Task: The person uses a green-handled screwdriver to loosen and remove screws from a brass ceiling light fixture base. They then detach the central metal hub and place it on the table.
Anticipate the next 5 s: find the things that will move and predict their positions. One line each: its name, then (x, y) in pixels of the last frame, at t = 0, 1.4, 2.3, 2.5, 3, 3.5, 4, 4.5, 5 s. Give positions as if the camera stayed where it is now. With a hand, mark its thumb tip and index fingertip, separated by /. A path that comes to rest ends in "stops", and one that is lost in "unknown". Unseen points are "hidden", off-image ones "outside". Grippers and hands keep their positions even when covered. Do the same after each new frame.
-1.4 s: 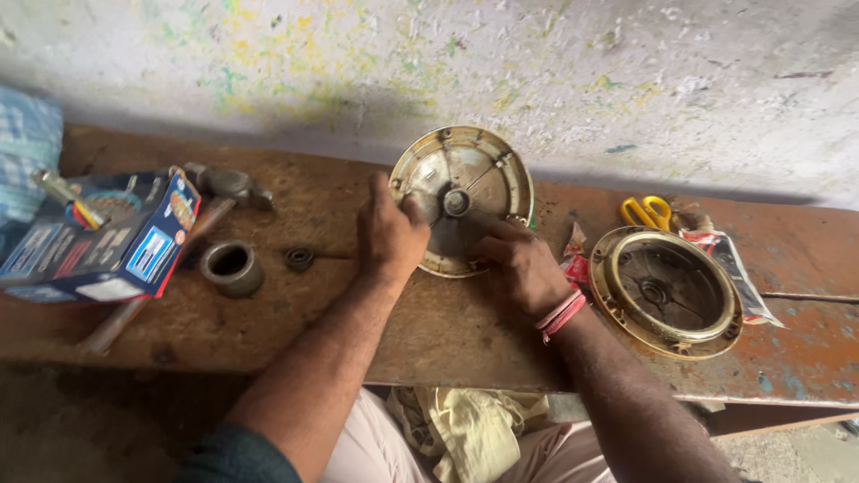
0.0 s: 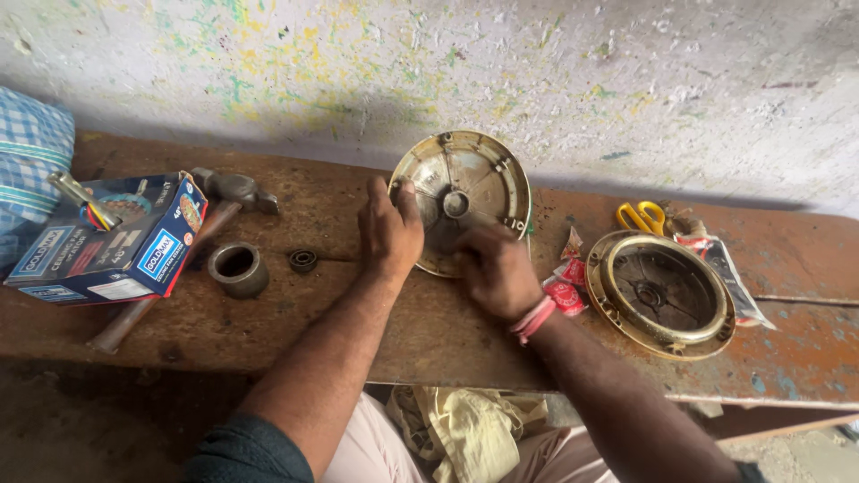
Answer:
round brass cover with ribbed interior and central hub: (459, 204) (469, 209) (468, 210) (471, 214) (467, 212) (473, 217) (461, 218) (472, 223) (467, 219)
left hand: (407, 184)/(393, 189) (416, 192)/(401, 190) stops
right hand: (461, 254)/(456, 246) (448, 278)/(433, 259) (450, 277)/(429, 261) (464, 283)/(441, 270) (452, 279)/(431, 261) (457, 281)/(435, 268) (461, 274)/(438, 264) (458, 280)/(436, 273) (453, 276)/(429, 256)

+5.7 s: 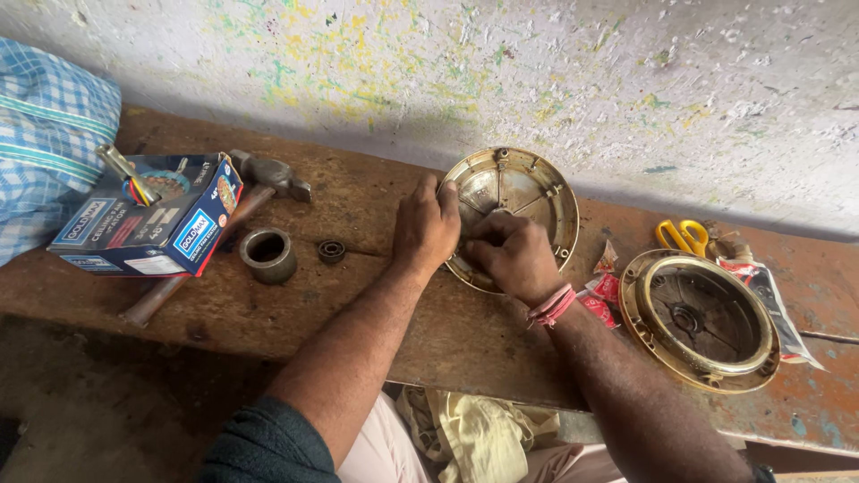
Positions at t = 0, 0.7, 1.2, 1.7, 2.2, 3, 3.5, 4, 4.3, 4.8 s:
left hand: (450, 181)/(446, 193) (451, 180)/(445, 188) (449, 182)/(445, 192) (461, 198)/(442, 178) stops
right hand: (473, 249)/(474, 238) (464, 251)/(456, 242) (507, 227)/(506, 220) (493, 292)/(486, 278) (499, 287)/(471, 273) (500, 277)/(475, 272) (499, 280)/(472, 279) (498, 278)/(468, 266) (502, 283)/(484, 276) (502, 281)/(479, 275)

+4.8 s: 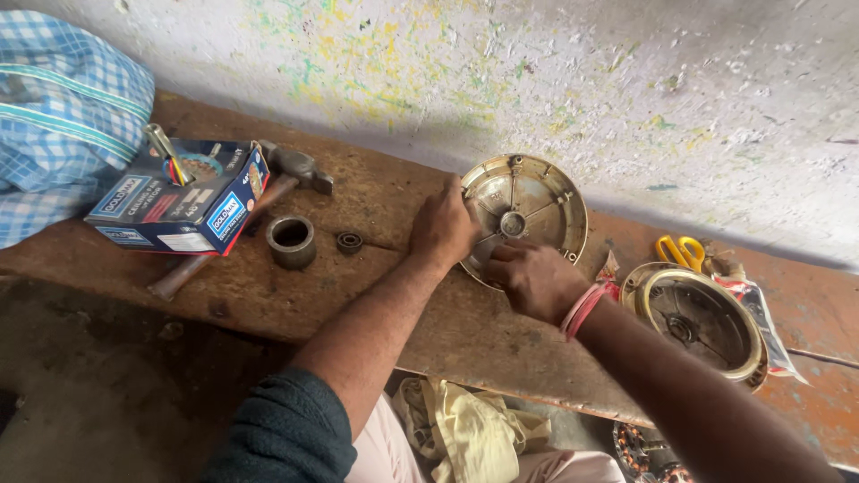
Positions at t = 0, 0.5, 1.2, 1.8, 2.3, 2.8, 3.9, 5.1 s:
right hand: (510, 279)/(488, 272) (514, 284)/(499, 281) (487, 273)/(483, 262) (492, 269)/(489, 274) (485, 259)/(482, 259) (492, 270)/(491, 276) (493, 274)/(495, 278) (483, 257)/(479, 261)

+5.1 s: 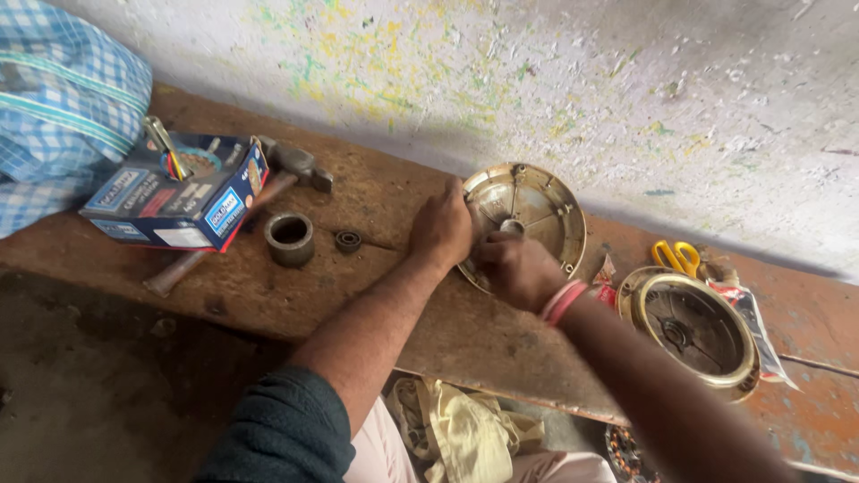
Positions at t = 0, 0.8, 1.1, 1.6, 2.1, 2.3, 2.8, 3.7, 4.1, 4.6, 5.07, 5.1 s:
round brass cover with ribbed interior and central hub: (518, 229) (514, 228) (517, 230) (518, 235) (518, 232) (518, 235) (520, 232) (527, 207) (480, 182) (502, 226) (514, 226) (515, 223)
green-handled screwdriver: hidden hidden hidden hidden hidden hidden hidden (564, 249) (572, 244) (560, 230) (541, 217) (534, 217)
left hand: (473, 204)/(457, 191) (469, 204)/(457, 185) (468, 207)/(455, 189) (473, 209)/(458, 193) (469, 213)/(458, 193) (473, 209)/(460, 192) (469, 211)/(459, 193) (483, 205)/(481, 212) (428, 183)/(419, 176) (460, 199)/(452, 188) (466, 204)/(451, 185) (468, 202)/(453, 183)
right hand: (484, 260)/(480, 263) (483, 264)/(472, 256) (489, 268)/(486, 267) (487, 272)/(477, 262) (488, 284)/(492, 278) (479, 269)/(471, 261) (491, 277)/(495, 280) (572, 262)/(583, 258) (569, 254)/(584, 236) (521, 239)/(524, 228) (506, 232)/(517, 224) (503, 235)/(517, 222)

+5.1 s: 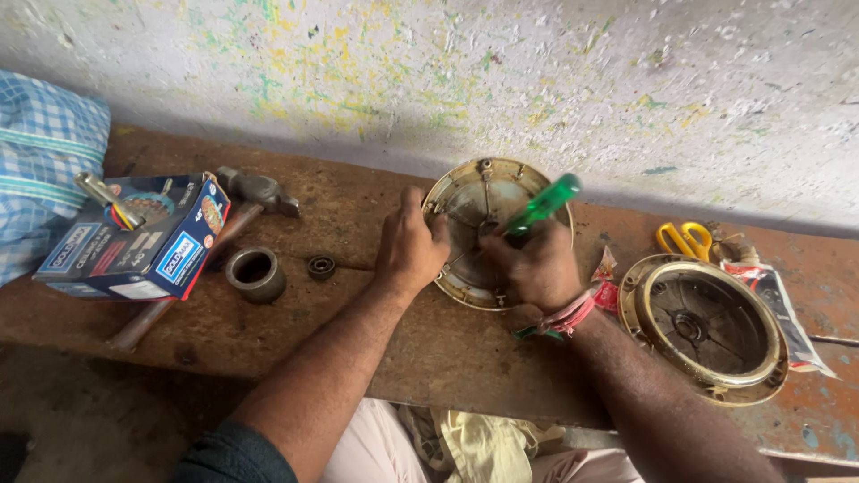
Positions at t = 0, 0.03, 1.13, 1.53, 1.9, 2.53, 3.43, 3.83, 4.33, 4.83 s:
green-handled screwdriver: (521, 223) (512, 224) (535, 214) (505, 231) (531, 226) (513, 217) (506, 231) (537, 204) (525, 219) (506, 231)
right hand: (483, 244)/(495, 233) (479, 248)/(494, 231) (492, 236)/(498, 235) (480, 241)/(492, 240) (487, 240)/(497, 237) (482, 237)/(496, 238) (482, 246)/(498, 248) (494, 229)/(503, 227) (489, 231)/(496, 229) (474, 242)/(479, 241)

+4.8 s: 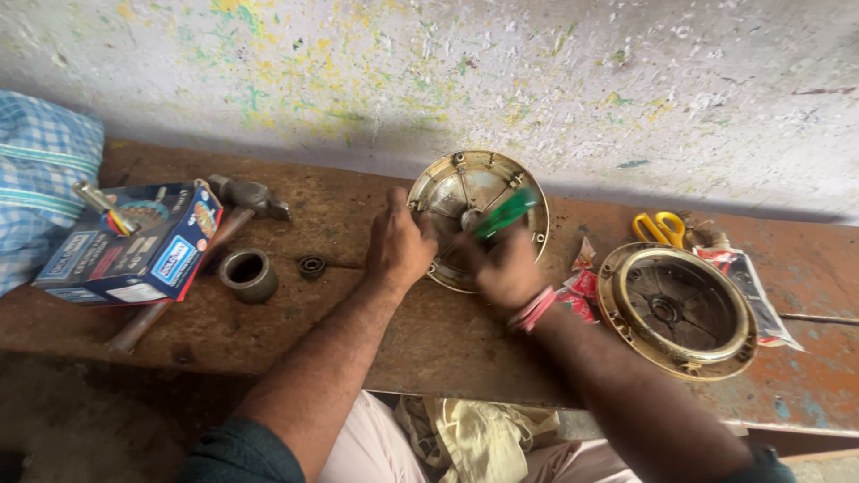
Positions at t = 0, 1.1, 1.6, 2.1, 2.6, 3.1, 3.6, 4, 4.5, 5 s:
round brass cover with ribbed interior and central hub: (476, 220) (453, 215) (470, 246) (467, 247) (467, 247) (467, 247) (484, 241) (492, 226) stops
green-handled screwdriver: (489, 227) (605, 221) (558, 230) (553, 225) (553, 223) (536, 227) (522, 238) (517, 232) (515, 238) (520, 271)
left hand: (426, 216)/(406, 196) (403, 195)/(368, 184) (443, 209)/(424, 182) (462, 229)/(438, 247) (349, 189)/(344, 161) (405, 209)/(381, 202) (427, 213)/(419, 216) stops
right hand: (459, 238)/(463, 237) (573, 199)/(569, 195) (524, 227)/(520, 225) (533, 216)/(525, 223) (515, 217)/(519, 211) (503, 229)/(511, 218) (486, 251)/(494, 245) (481, 238)/(490, 236) (485, 247)/(489, 245) (487, 287)/(492, 286)

